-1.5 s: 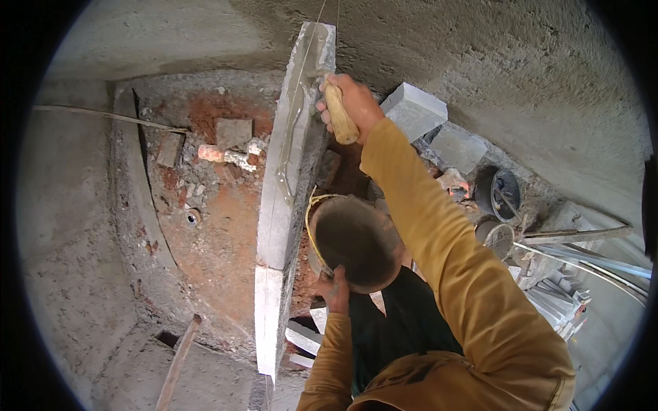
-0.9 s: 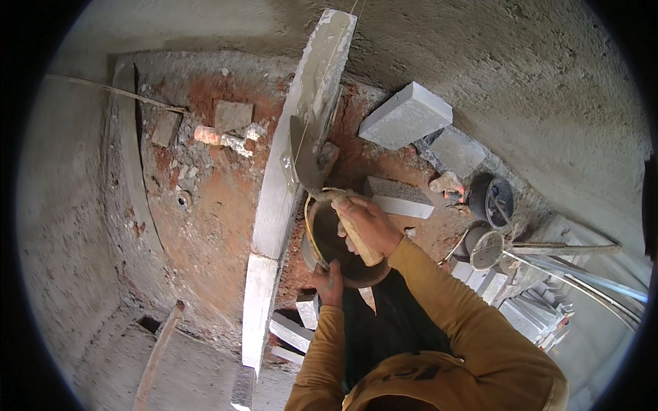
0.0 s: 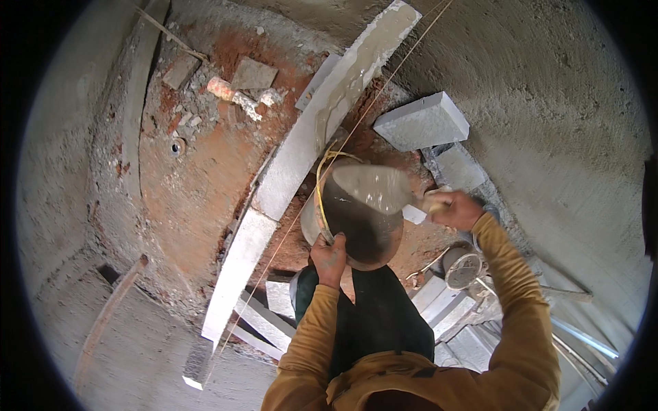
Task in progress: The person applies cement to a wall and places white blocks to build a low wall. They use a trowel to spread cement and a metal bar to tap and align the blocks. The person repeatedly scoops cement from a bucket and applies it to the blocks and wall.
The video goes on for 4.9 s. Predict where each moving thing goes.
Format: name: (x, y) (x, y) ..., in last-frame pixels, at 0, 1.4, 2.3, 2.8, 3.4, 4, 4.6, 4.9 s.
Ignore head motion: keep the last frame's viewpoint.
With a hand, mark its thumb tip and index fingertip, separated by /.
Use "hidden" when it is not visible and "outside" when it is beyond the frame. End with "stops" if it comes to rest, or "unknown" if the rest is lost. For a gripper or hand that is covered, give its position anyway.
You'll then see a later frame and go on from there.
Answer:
wooden-handled trowel: (386, 192) (432, 38) (357, 152) (366, 228) (430, 286) (430, 259) (412, 235) (418, 239)
mortar bucket with yellow handle: (353, 218) (347, 225) (348, 224) (347, 232) (425, 269) (433, 253) (433, 243) (433, 243)
white concrete block: (413, 211) (413, 211) (413, 211) (413, 211) (413, 211) (413, 211) (413, 211) (401, 202)
left hand: (339, 235)/(339, 234) (334, 246)/(334, 247) (335, 245)/(334, 244) (328, 248)/(326, 246) (417, 272)/(413, 266) (434, 248)/(432, 246) (437, 229)/(441, 209) (396, 210)/(415, 196)
right hand: (429, 220)/(424, 202) (454, 59)/(450, 58) (386, 187)/(387, 164) (383, 268)/(389, 255) (424, 313)/(425, 309) (421, 265)/(422, 266) (411, 257)/(411, 251) (412, 260)/(412, 255)

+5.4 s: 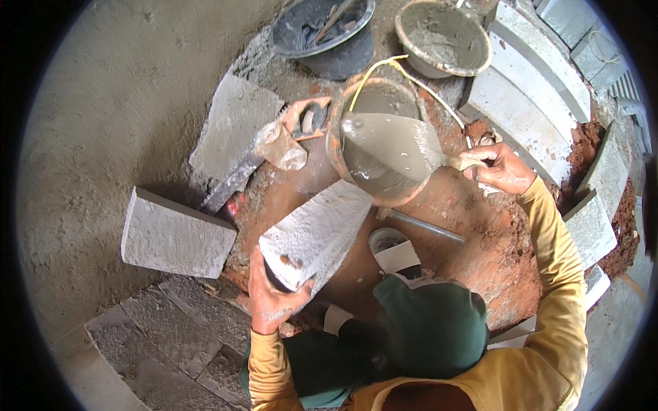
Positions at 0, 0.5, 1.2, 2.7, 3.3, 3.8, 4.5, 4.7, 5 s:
wooden-handled trowel: (406, 147) (386, 160) (419, 121) (416, 147) stops
white concrete block: (317, 234) (325, 207) (304, 201) hidden (111, 399) (105, 378) (97, 377) stops
left hand: (308, 283)/(262, 244) (325, 266)/(231, 205) (310, 258)/(220, 222) unknown
right hand: (469, 174)/(461, 163) (460, 171)/(459, 139) (461, 156)/(464, 129) (353, 349)/(376, 311) (480, 388)/(507, 348) outside/(442, 386) (87, 385)/(94, 350) (85, 381)/(93, 352) (87, 379)/(92, 350)

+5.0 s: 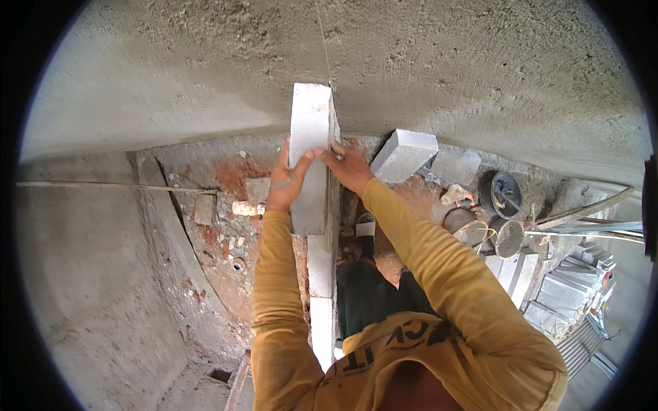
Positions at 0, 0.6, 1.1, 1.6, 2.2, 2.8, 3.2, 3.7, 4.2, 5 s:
white concrete block: (311, 159) (317, 157) (320, 156) (312, 158) (293, 152) stops
hammer with metal bar handle: (436, 261) (436, 261) (436, 261) (436, 261) (436, 261) (424, 273) (436, 275) (327, 260) (310, 250) (337, 253)
left hand: (310, 153)/(299, 139) (316, 150)/(300, 136) (318, 149)/(301, 134) (296, 148)/(266, 136) (392, 291)/(387, 281) (392, 291)/(386, 278) (351, 227)/(307, 211) (302, 158)/(252, 135) (300, 159)/(255, 136) (293, 142)/(257, 136)
right hand: (317, 154)/(336, 142) (324, 145)/(337, 139) (328, 146)/(337, 139) (434, 267)/(436, 267) (436, 281)/(437, 281) (425, 282)/(427, 282) (445, 291)/(446, 286) (352, 276)/(360, 267) (335, 256)/(340, 242) (361, 266)/(368, 255)

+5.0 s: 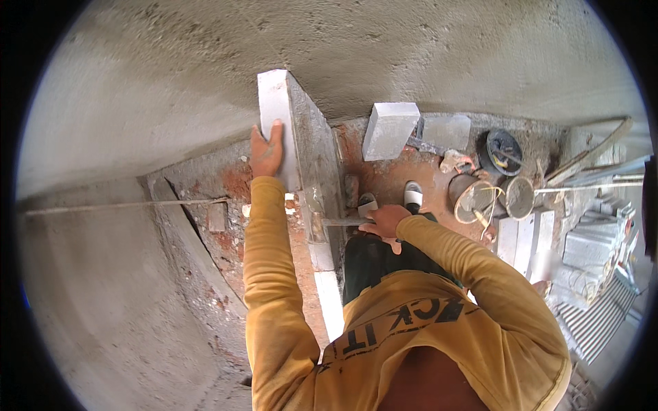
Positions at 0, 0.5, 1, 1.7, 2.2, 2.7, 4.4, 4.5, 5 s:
white concrete block: (281, 132) (284, 132) (286, 132) (291, 130) (296, 142) (296, 143) (295, 134) stops
hammer with metal bar handle: (340, 222) (340, 220) (333, 212) (258, 128) hidden hidden (305, 120) (308, 120) (310, 114)
left hand: (280, 123)/(252, 128) (290, 153)/(273, 160) (292, 153)/(275, 160) (299, 150)/(282, 160) (301, 152)/(286, 169) (303, 151)/(287, 168) (302, 162)/(284, 162) (302, 160)/(284, 160) (299, 155)/(282, 156)
right hand: (363, 228)/(370, 220) (362, 224)/(368, 212) (354, 214)/(364, 206) (277, 120)/(288, 107) (270, 152)/(265, 151) (272, 153)/(267, 153) (337, 128)/(332, 111) (339, 127)/(334, 111) (338, 123)/(341, 111)

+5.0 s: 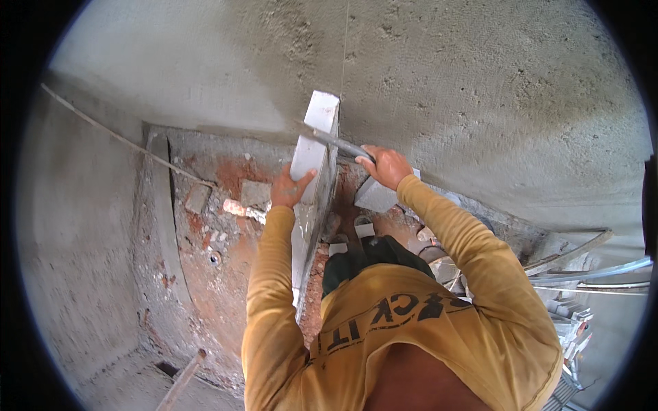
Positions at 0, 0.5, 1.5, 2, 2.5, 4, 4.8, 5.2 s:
hammer with metal bar handle: (335, 142) (340, 148) (442, 288) (435, 333) (434, 290) (474, 240) (477, 246) (418, 212)
left hand: (312, 172)/(295, 166) (305, 179)/(295, 167) (257, 278)/(247, 263) (358, 341)/(349, 337) (331, 339)/(325, 334) outside outside (416, 370)/(414, 370)
right hand: (360, 159)/(364, 150) (360, 175)/(369, 170) (442, 304)/(449, 306) (437, 355)/(441, 355) (446, 306)/(447, 308) (477, 273)/(477, 265) (480, 284)/(481, 286) (479, 286)/(483, 281)

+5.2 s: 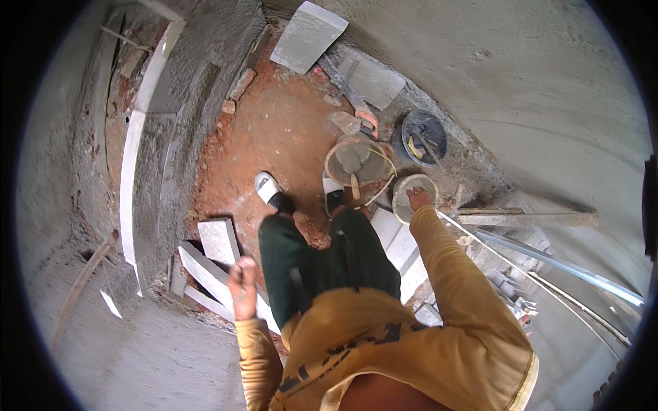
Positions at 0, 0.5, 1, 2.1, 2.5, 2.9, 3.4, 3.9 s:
wooden-handled trowel: (353, 172) (353, 172) (336, 166) (280, 115) (270, 132) (233, 166) (220, 177) (226, 137)
mortar bucket with yellow handle: (359, 169) (357, 164) (334, 147) (270, 111) (254, 123) (207, 146) (178, 169) (181, 144)
left hand: (250, 265)/(250, 265) (275, 309)/(274, 314) (277, 328)/(276, 332) (249, 101)/(242, 102) (239, 119)/(239, 120) (170, 156)/(172, 158) (149, 180)/(154, 186) (158, 150)/(161, 160)
right hand: (404, 191)/(413, 188) (385, 176)/(398, 170) (334, 153)/(341, 156) (292, 122)/(304, 115) (285, 126)/(291, 115) (255, 158)/(243, 150) (227, 164)/(225, 153) (225, 118)/(223, 111)

